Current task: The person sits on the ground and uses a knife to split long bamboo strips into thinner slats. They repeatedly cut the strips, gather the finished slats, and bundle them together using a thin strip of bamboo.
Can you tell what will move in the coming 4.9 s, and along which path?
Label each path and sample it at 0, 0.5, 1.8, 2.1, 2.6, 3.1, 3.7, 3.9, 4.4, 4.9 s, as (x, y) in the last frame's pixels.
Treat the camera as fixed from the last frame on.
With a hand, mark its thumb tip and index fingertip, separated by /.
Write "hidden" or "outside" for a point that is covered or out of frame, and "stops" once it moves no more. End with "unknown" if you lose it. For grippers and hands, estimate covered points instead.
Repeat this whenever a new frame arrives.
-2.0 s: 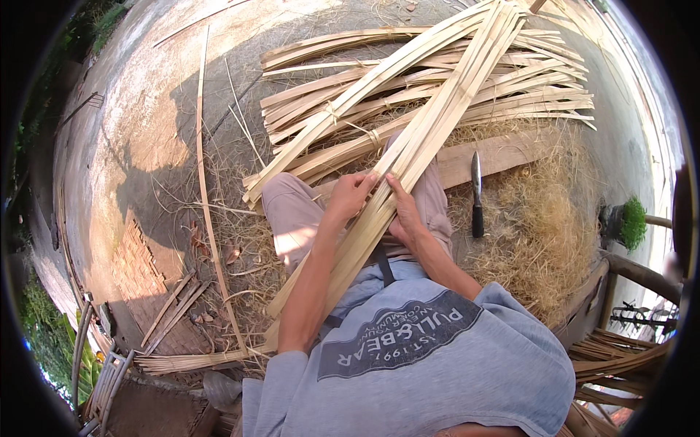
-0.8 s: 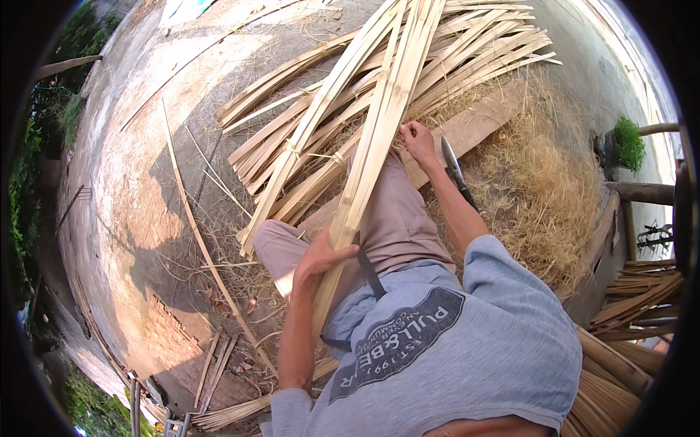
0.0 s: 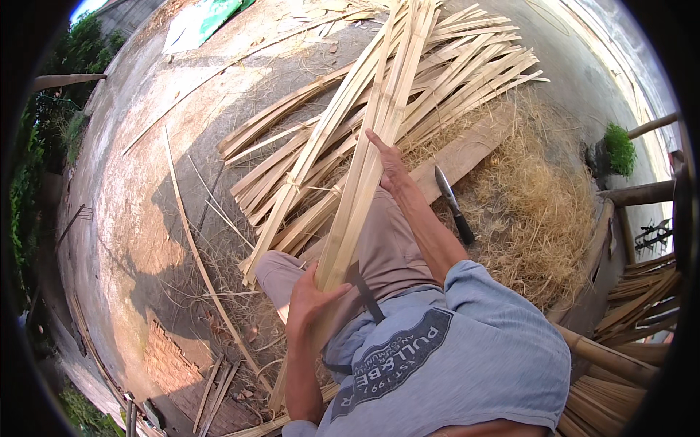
bundle of long bamboo slats: (363, 180) (325, 204) (322, 295) (325, 292) (291, 336) (310, 313) (312, 307) (313, 308) (312, 294) (306, 286)
thin bamboo tying strip: hidden hidden (295, 419) (295, 419) (295, 419) (300, 413) (304, 418) outside outside (283, 266)
short bent bamboo scrap: hidden hidden (267, 365) (238, 399) (205, 308) hidden hidden hidden hidden hidden
left hand: (350, 292)/(329, 267) (326, 283)/(321, 285) (273, 353)/(275, 353) (256, 389)/(250, 389) (241, 334)/(229, 330) (290, 394)/(294, 392) (315, 411)/(320, 413) outside outside (299, 264)/(313, 259)
right hand: (368, 133)/(367, 134) (335, 140)/(334, 144) (310, 233)/(317, 230) (320, 236)/(326, 231) (259, 268)/(265, 272) (294, 246)/(303, 252) (296, 253)/(306, 257) (298, 256)/(307, 262) (297, 263)/(305, 266) (295, 243)/(287, 253)

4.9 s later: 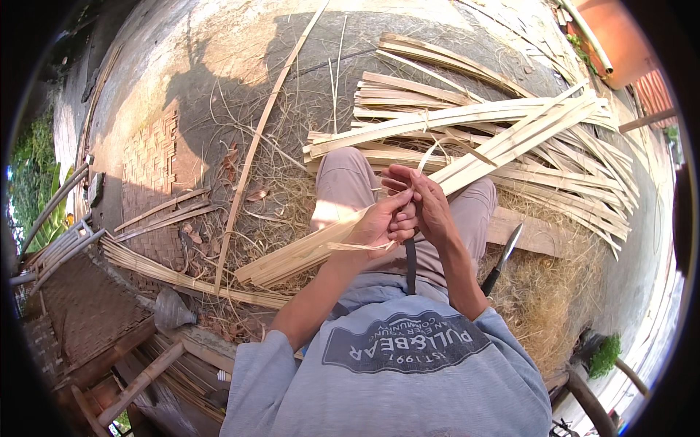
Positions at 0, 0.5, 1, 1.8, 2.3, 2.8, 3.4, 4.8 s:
bundle of long bamboo slats: (392, 210) (428, 193) (419, 191) (415, 192) (416, 198) (416, 199) (410, 199) (426, 191)
thin bamboo tying strip: (417, 180) (454, 239) (418, 266) (408, 223) (417, 228) (414, 229) (415, 227) (389, 187)
left hand: (406, 188)/(421, 197) (417, 212)/(418, 207) (404, 211)/(399, 208) (401, 213)/(404, 202) (401, 218)/(403, 206) (404, 218)/(405, 207) (392, 177)/(401, 204) (396, 207)/(393, 198)
right hand: (417, 169)/(393, 169) (458, 218)/(452, 213) (402, 212)/(402, 212) (411, 223)/(412, 222) (423, 178)/(430, 173) (429, 153)/(432, 156) (439, 177)/(446, 178) (399, 186)/(391, 175)

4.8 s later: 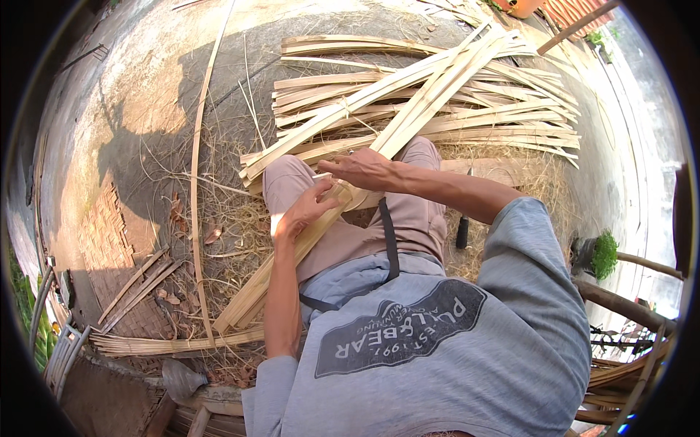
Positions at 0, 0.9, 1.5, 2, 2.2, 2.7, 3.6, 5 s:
bundle of long bamboo slats: (366, 169) (358, 183) stops
thin bamboo tying strip: (328, 177) (343, 188) (338, 184) (343, 181) (342, 185) (346, 190) (347, 182) (342, 191)
left hand: (343, 195)/(338, 188) (348, 191)/(341, 188) (351, 189)/(329, 191) (349, 189)/(331, 199) (353, 198)/(335, 192) (344, 207)/(338, 196) (346, 204)/(335, 183) (330, 156)/(334, 169)
right hand: (339, 175)/(327, 167) (341, 177)/(346, 185) (331, 179)/(341, 178) (340, 165)/(349, 162) (352, 162)/(356, 163) (359, 198)/(359, 206) (348, 178)/(349, 181) (345, 197)/(350, 194)

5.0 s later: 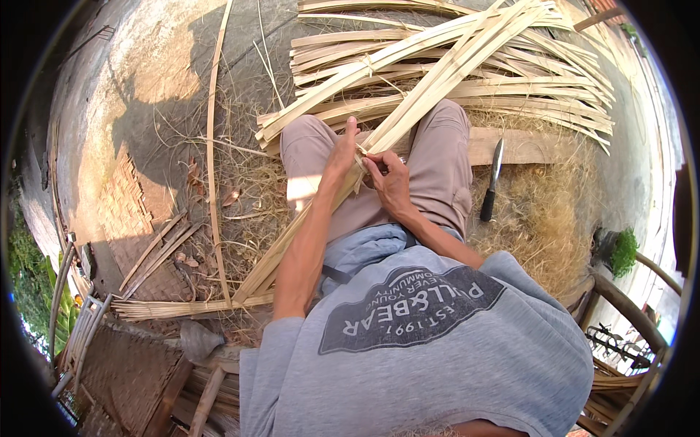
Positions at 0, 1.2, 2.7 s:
bundle of long bamboo slats: (374, 145) (370, 103) (394, 69)
thin bamboo tying strip: (362, 156) (329, 136) (329, 136)
left hand: (349, 119)/(354, 132) (265, 211)/(253, 197) (311, 138)/(289, 118)
right hand: (365, 163)/(370, 160) (377, 89)/(381, 89) (491, 130)/(478, 127)

